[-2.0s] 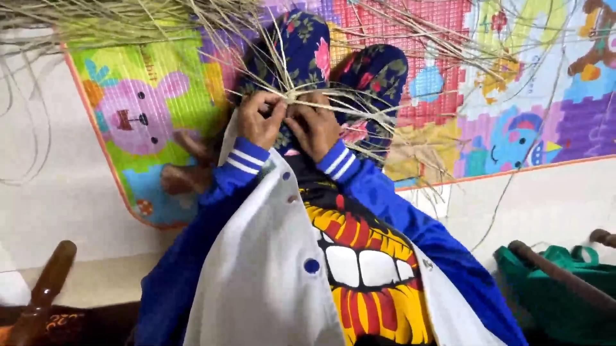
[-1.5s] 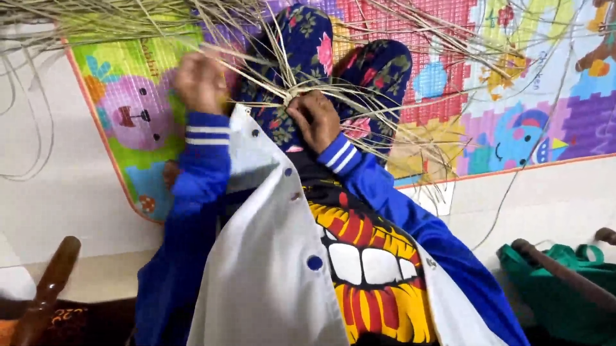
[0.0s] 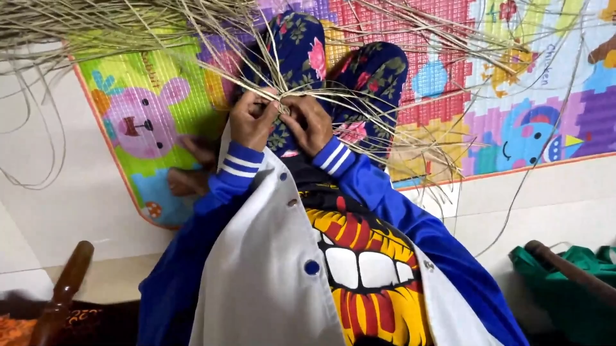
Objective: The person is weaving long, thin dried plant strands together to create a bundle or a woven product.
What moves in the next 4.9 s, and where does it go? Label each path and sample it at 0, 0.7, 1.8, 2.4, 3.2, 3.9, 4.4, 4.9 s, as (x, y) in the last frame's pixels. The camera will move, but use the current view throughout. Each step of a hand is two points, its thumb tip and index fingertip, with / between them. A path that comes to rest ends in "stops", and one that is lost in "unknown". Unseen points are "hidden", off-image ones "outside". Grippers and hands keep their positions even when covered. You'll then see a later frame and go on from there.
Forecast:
left hand: (277, 104)/(274, 90) (280, 100)/(273, 95) (266, 89)/(266, 88) (248, 86)/(242, 86) (262, 94)/(271, 86) (253, 85)/(249, 60) (264, 85)/(259, 78) (253, 112)/(244, 111)

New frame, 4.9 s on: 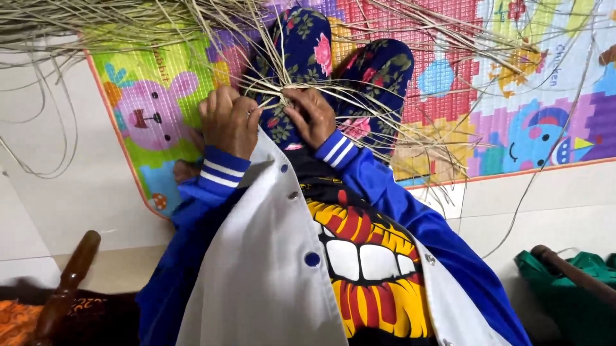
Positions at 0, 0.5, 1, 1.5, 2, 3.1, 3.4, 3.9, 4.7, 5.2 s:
left hand: (260, 107)/(250, 106) (170, 86)/(161, 80) (103, 83)/(76, 65) (277, 89)/(274, 89) (283, 93)/(276, 87) (278, 85)/(275, 81) (276, 90)/(275, 88) (279, 94)/(274, 91) (287, 96)/(279, 95) (282, 97)/(280, 92)
right hand: (285, 108)/(284, 91) (284, 108)/(280, 89) (284, 109)/(283, 86) (299, 98)/(290, 81) (294, 100)/(293, 89) (295, 103)/(289, 89) (295, 105)/(289, 91) (294, 105)/(288, 91) (296, 104)/(289, 92) (292, 107)/(285, 92)

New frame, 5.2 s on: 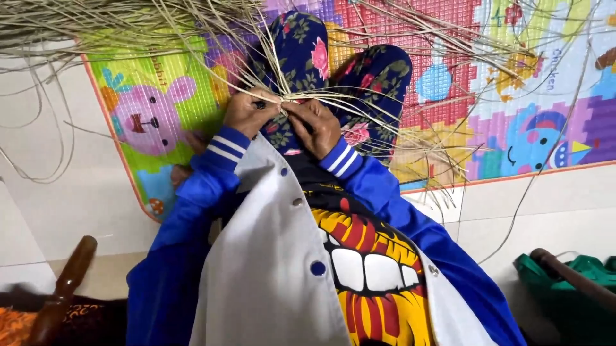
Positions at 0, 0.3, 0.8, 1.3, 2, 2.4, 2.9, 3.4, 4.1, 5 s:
woven bundle of dried plant strands: (283, 101) (284, 100) (285, 99) (282, 98) (266, 95) (266, 95) (276, 100) (280, 101) (282, 99) (274, 97)
left hand: (281, 106)/(279, 101) (276, 105)/(273, 103) (274, 104)/(272, 97) (275, 105)/(276, 97) (270, 102)/(265, 100) (268, 109)/(265, 105) (275, 106)/(278, 102) (276, 105)/(276, 101) (280, 105)/(278, 101) (271, 106)/(266, 104)
right hand: (291, 118)/(284, 103) (292, 117)/(286, 103) (292, 118)/(283, 102) (289, 115)/(277, 103) (259, 90)/(264, 76) (254, 93)/(262, 80) (275, 116)/(282, 116) (296, 108)/(300, 107) (284, 113)/(286, 111) (269, 113)/(276, 101)

